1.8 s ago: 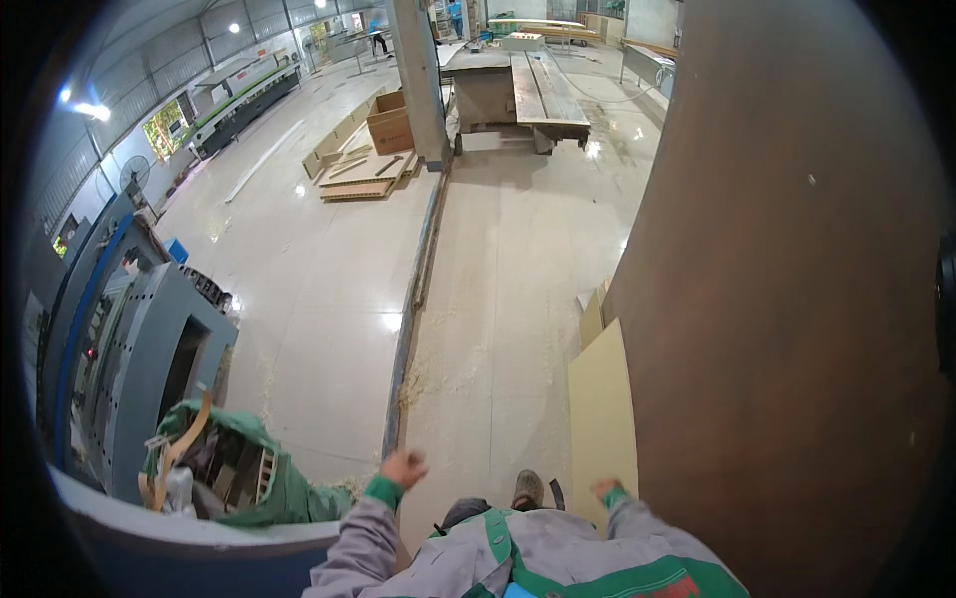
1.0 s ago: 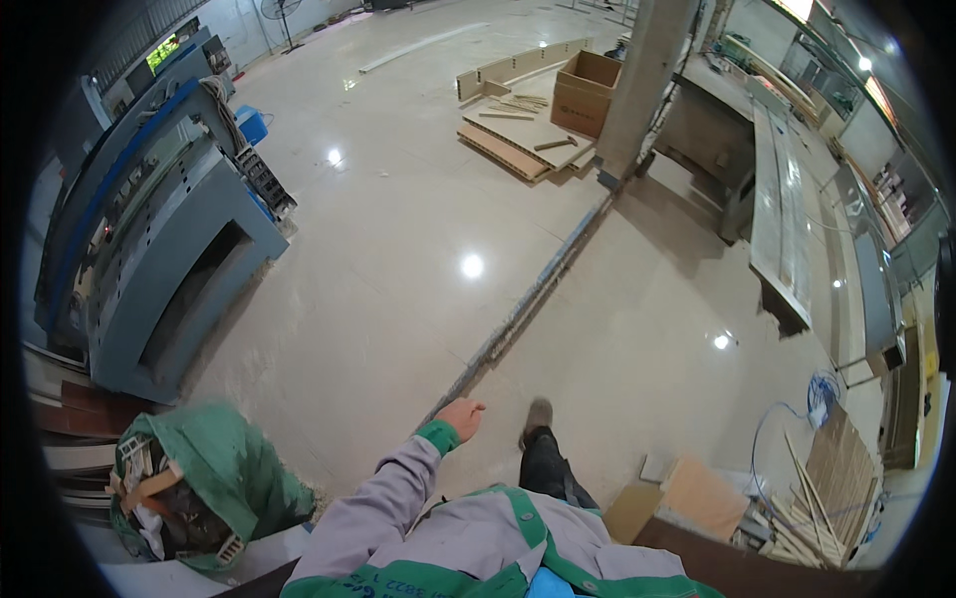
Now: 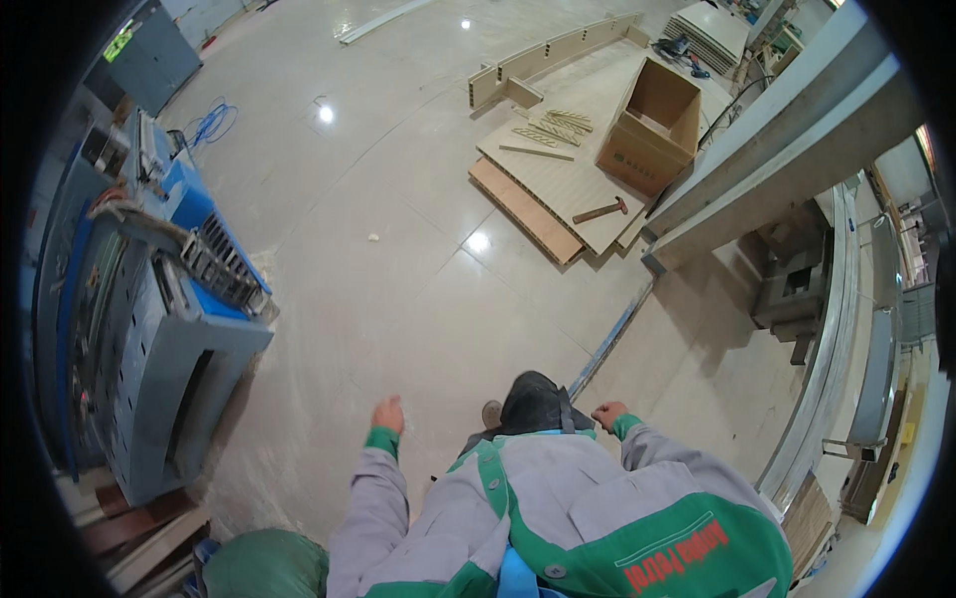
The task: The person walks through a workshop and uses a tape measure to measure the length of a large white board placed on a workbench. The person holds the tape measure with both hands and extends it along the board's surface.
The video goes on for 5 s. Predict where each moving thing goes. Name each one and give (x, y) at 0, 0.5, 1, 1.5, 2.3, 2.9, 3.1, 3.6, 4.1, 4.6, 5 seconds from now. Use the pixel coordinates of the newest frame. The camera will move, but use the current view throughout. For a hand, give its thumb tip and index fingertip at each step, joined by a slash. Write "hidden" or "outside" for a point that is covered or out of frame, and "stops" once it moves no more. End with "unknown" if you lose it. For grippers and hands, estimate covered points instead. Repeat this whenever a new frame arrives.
left hand: (395, 400)/(397, 400) (357, 310)/(364, 318) (310, 161)/(312, 172) (351, 38)/(351, 47) outside outside outside outside outside outside outside
right hand: (588, 415)/(592, 415) (513, 204)/(518, 211) (474, 144)/(481, 154) (456, 41)/(459, 51) (472, 28)/(473, 38) outside outside outside outside outside outside

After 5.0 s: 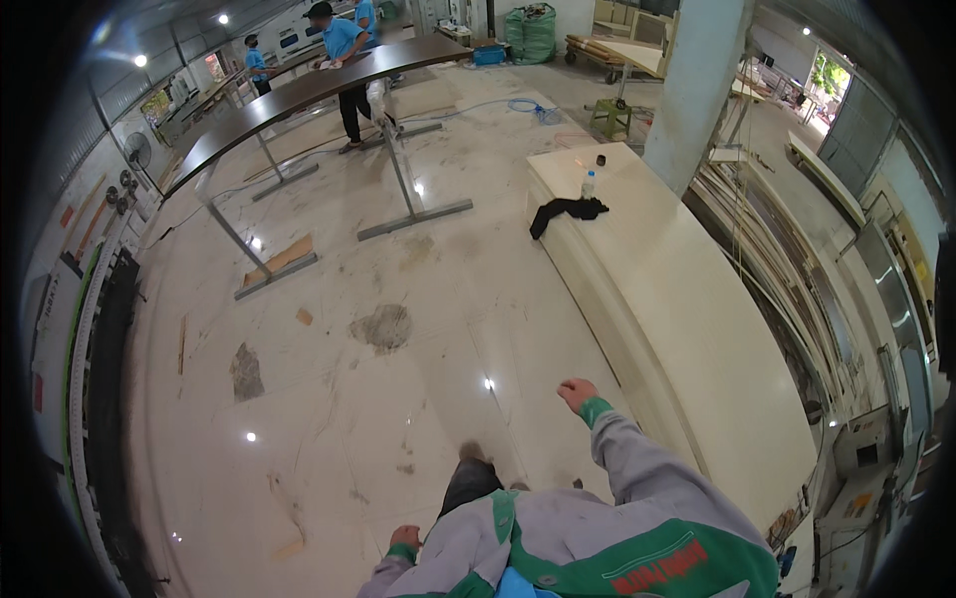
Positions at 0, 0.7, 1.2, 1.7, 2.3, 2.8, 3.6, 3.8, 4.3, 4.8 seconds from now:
left hand: (419, 524)/(417, 527) (419, 246)/(416, 248) (452, 126)/(450, 129) (480, 49)/(474, 45) (477, 60)/(471, 58) (475, 62)/(470, 59) (473, 63)/(470, 59) (480, 61)/(477, 58) (477, 92)/(468, 99) (487, 94)/(486, 101)
right hand: (559, 391)/(564, 389) (564, 312)/(569, 321) (538, 157)/(539, 164) (540, 159)/(544, 165) (527, 138)/(528, 145) (531, 145)/(531, 152) (537, 143)/(531, 146) (549, 140)/(545, 145) (566, 110)/(566, 114) (542, 85)/(546, 88)

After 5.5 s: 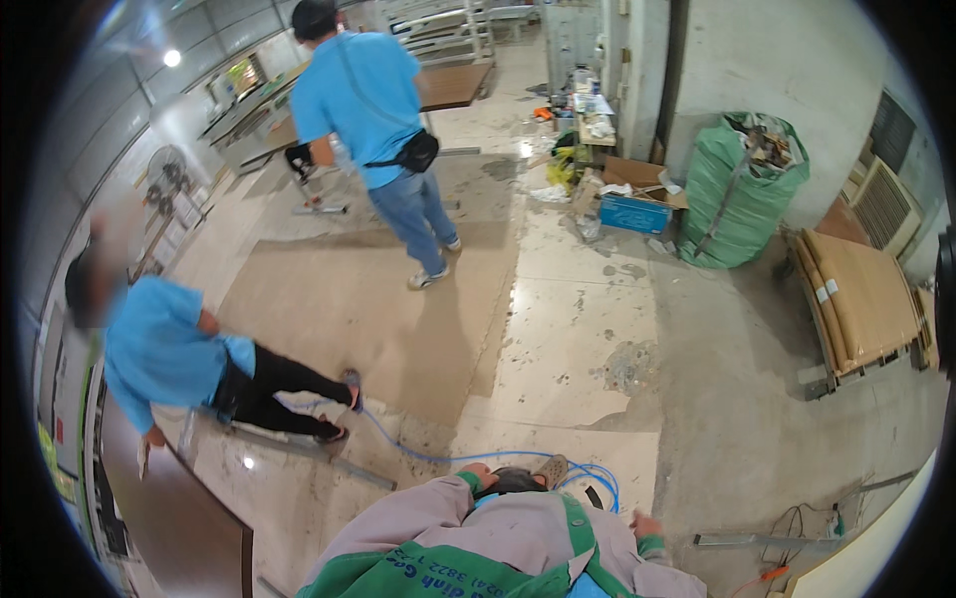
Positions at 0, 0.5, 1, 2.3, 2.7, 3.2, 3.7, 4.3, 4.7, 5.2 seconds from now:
left hand: (500, 478)/(489, 474) (569, 381)/(561, 378) (745, 316)/(743, 321) (894, 417)/(892, 419) (881, 406)/(879, 410) (891, 444)/(888, 445) (863, 430)/(858, 433) (826, 597)/outside unknown
right hand: (634, 507)/(630, 525) (719, 454)/(715, 456) (664, 507)/(662, 510) unknown

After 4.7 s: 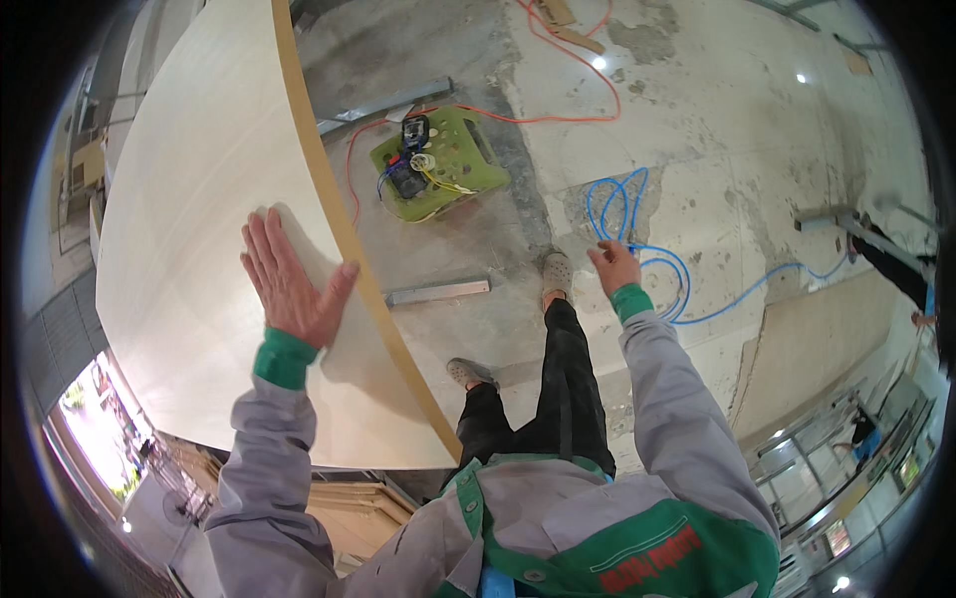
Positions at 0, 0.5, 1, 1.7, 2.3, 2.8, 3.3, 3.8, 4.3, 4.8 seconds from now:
white cylindrical motor tool with yellow wires: (423, 163) (398, 129) (392, 104) (502, 19) (565, 75) (546, 67) outside (165, 160) (263, 550) outside
black battery pack with red button: (403, 175) (403, 175) (403, 175) (403, 175) (403, 175) (403, 182) (515, 170) (449, 482) (313, 488) (306, 419)
small black battery adapter: (415, 132) (415, 132) (415, 132) (415, 132) (453, 151) (399, 206) hidden hidden hidden hidden
left hand: (347, 268)/(269, 215) (351, 305)/(263, 249) (350, 312)/(263, 257) (457, 117)/(423, 120) (465, 148)/(430, 158) (421, 189)/(389, 207) (523, 184)/(528, 190) (496, 502)/(454, 459) (343, 494)/(311, 486) (340, 433)/(291, 417)
right hand: (586, 250)/(596, 245) (434, 176)/(434, 161) (434, 174)/(438, 152) (617, 147)/(598, 133) (629, 113)/(601, 129) (610, 100)/(591, 113) (653, 33)/(591, 67) (277, 148)/(292, 137) (414, 296)/(409, 287) (487, 559)/(462, 498)

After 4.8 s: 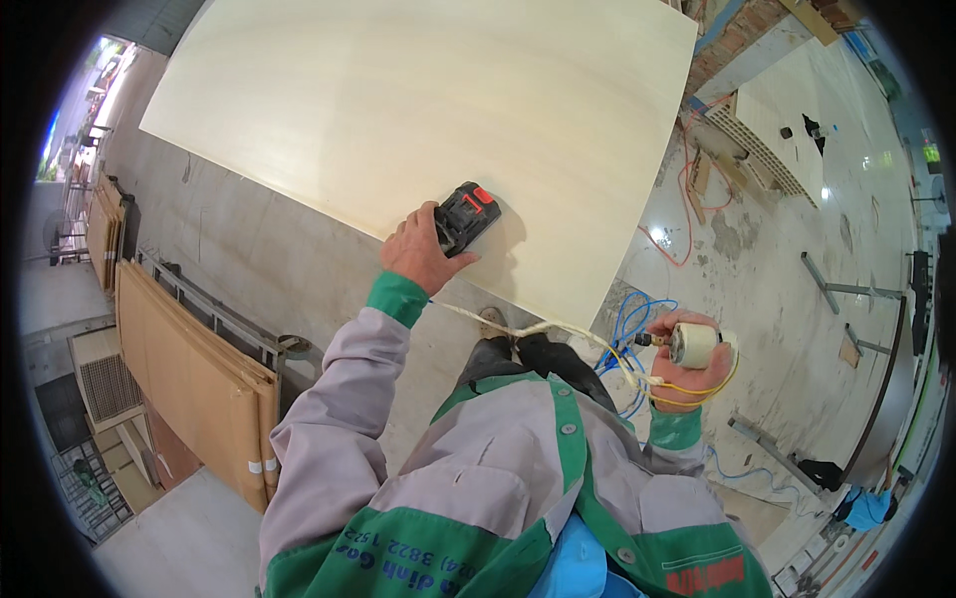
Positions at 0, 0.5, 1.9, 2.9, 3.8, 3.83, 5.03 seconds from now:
white cylindrical motor tool with yellow wires: (693, 345) (713, 345) (611, 310) (638, 250) (672, 196) (677, 192) (699, 135)
black battery pack with red button: (466, 217) (493, 177) (498, 128) (517, 92) (525, 78) (526, 76) (539, 57)
left hand: (470, 257)/(431, 205) (496, 198)/(505, 159) (512, 132)/(511, 116) (531, 100)/(521, 76) (536, 87)/(526, 64) (537, 86)/(526, 63) (550, 62)/(537, 42)
right hand: (718, 345)/(679, 322) (704, 345)/(713, 311) (588, 288)/(598, 293) (618, 231)/(624, 237) (643, 172)/(651, 184) (645, 167)/(654, 181) (670, 112)/(678, 126)

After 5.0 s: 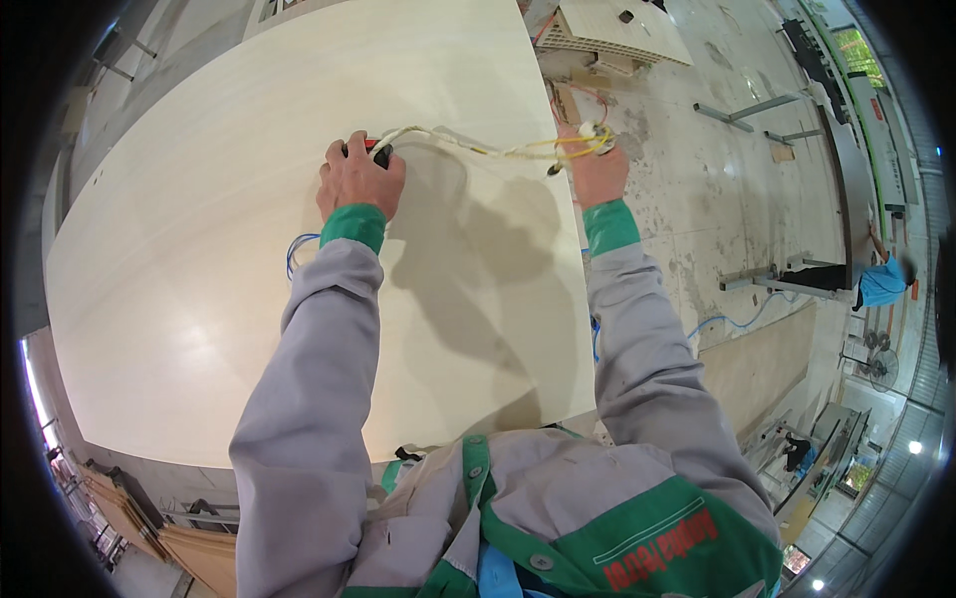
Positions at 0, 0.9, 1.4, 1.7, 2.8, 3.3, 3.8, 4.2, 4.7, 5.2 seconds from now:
white cylindrical motor tool with yellow wires: (593, 141) (574, 86) (559, 59) (554, 43) outside outside outside (518, 11) (663, 257) (557, 481)
black battery pack with red button: (372, 154) (359, 122) (362, 110) (351, 91) (347, 62) (344, 51) (338, 52) (345, 72) (350, 246) (294, 445)
left hand: (389, 158)/(359, 139) (374, 108)/(354, 108) (372, 94)/(353, 97) (360, 76)/(349, 83) (356, 47)/(345, 55) (351, 32)/(341, 42) (350, 32)/(336, 42) (355, 33)/(338, 37) (355, 267)/(353, 213) (299, 460)/(287, 429)
right hand: (551, 134)/(563, 139) (541, 76)/(552, 79) (529, 58)/(539, 56) (521, 34)/(536, 39) outside outside outside (489, 1)/(506, 1) (621, 247)/(646, 239) (540, 465)/(550, 463)

